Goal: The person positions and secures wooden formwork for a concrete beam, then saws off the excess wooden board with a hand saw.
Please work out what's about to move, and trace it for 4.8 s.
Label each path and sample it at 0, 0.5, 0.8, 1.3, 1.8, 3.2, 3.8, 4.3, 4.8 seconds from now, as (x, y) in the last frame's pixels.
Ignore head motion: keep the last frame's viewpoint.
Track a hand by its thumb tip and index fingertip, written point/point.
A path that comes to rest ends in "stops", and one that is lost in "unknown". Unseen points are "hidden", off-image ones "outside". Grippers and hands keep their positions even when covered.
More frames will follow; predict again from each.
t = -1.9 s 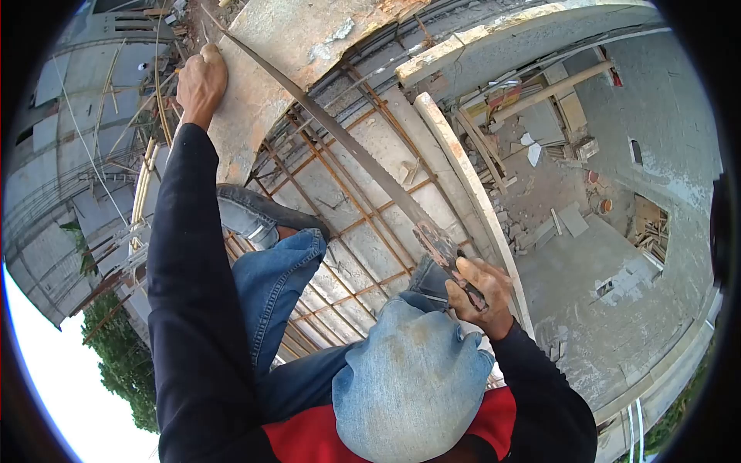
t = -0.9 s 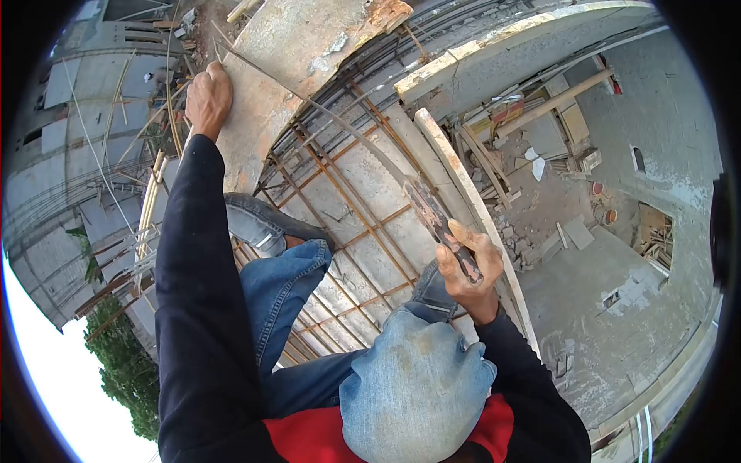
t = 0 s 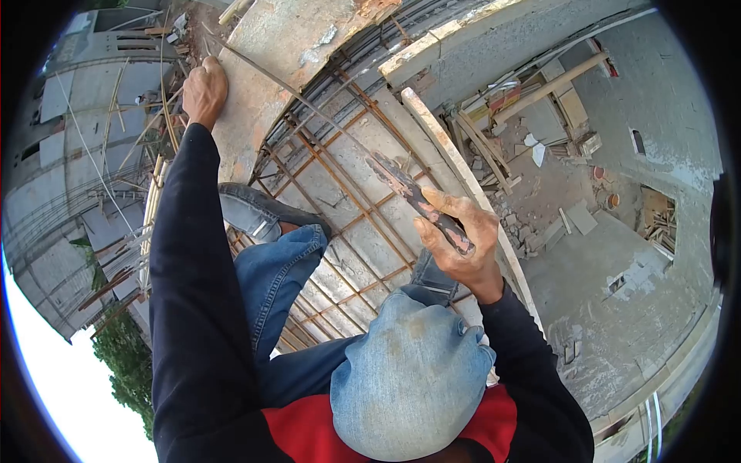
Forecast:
hand saw: (361, 146) (395, 155) (384, 161) (367, 161) (370, 154) (394, 190) (397, 142) (450, 101) (553, 123)
long wooden board: (247, 112) (246, 111) (246, 110) (246, 113) (247, 113) (242, 114) (231, 118) (221, 114) (302, 125)
left hand: (210, 57)/(205, 73) (208, 57)/(207, 75) (207, 53)/(206, 72) (208, 57)/(207, 76) (209, 56)/(205, 73) (207, 65)/(206, 75) (186, 63)/(188, 80) (168, 50)/(181, 78) outside/(300, 38)
right hand: (415, 217)/(429, 185) (486, 220)/(485, 194) (458, 249)/(472, 218) (428, 251)/(438, 224) (444, 250)/(455, 232) (459, 281)/(465, 273) (520, 230)/(501, 210) (522, 228)/(529, 193) (564, 251)/(578, 222)

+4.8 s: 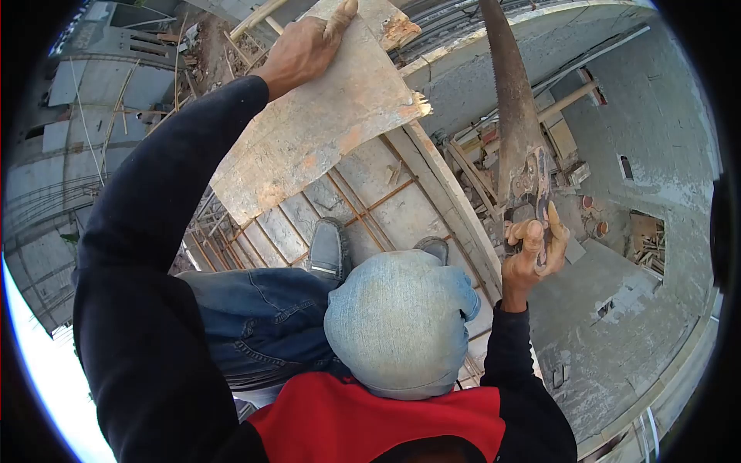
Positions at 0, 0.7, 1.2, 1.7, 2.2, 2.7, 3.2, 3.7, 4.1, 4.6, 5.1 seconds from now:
hand saw: (518, 122) (500, 264) (514, 273) (515, 271) (522, 276) (573, 268) (585, 311) (583, 311) (578, 314) (570, 298) (570, 283)
long wooden board: (315, 122) (408, 169) (413, 166) (406, 167) (403, 167) (382, 170) (382, 170) (382, 170) (382, 170) (382, 170) (373, 146)
short wooden board offcut: (382, 23) (382, 23) (382, 23) (382, 23) (382, 23) (382, 23) (347, 35) (576, 151) hidden hidden hidden
left hand: (354, 14)/(319, 53) (482, 124)/(450, 120) (481, 120)/(453, 115) (481, 121)/(450, 121) (480, 118)/(449, 120) (467, 78)/(454, 59) (341, 11)/(322, 5) (515, 109)/(525, 79) (473, 181)/(505, 154) (325, 192)/(350, 125) (303, 182)/(329, 145)
right hand: (535, 226)/(547, 205) (489, 363)/(513, 350) (524, 353)/(539, 336) (535, 353)/(544, 335) (536, 339)/(543, 323) (575, 349)/(577, 336) (580, 371)/(580, 362) (579, 368)/(575, 367) (571, 373)/(570, 368) (574, 345)/(575, 339) (576, 326)/(579, 321)

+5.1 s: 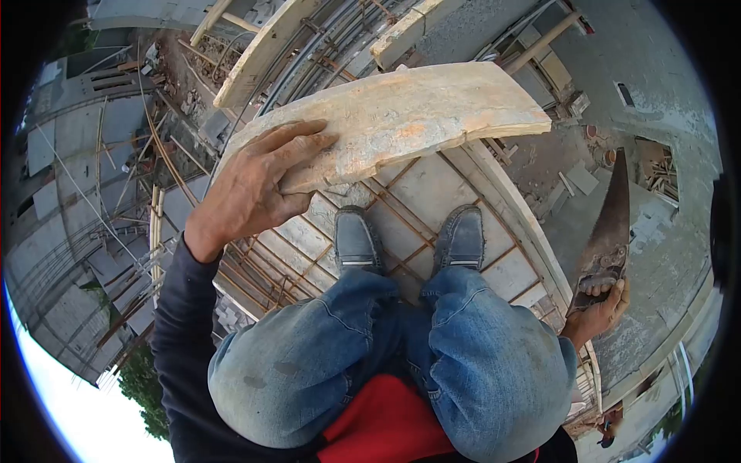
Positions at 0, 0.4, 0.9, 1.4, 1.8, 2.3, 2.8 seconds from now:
hand saw: (609, 237) (609, 227) (634, 219) (609, 171) (618, 169) (578, 180) (562, 148)
long wooden board: (382, 122) (335, 43) (408, 89) (447, 146) (466, 141) (446, 141) (434, 147)
left hand: (312, 185)/(333, 135) (275, 21)/(265, 12) (347, 66)/(327, 76) (406, 122)/(383, 112) (474, 110)/(469, 65) (544, 120)/(530, 105) (532, 121)/(519, 113)
right hand: (620, 283)/(622, 277) (618, 283)/(619, 276) (632, 286)/(636, 273) (603, 279)/(614, 262) (599, 285)/(613, 267) (554, 297)/(582, 288) (582, 277)/(596, 266)

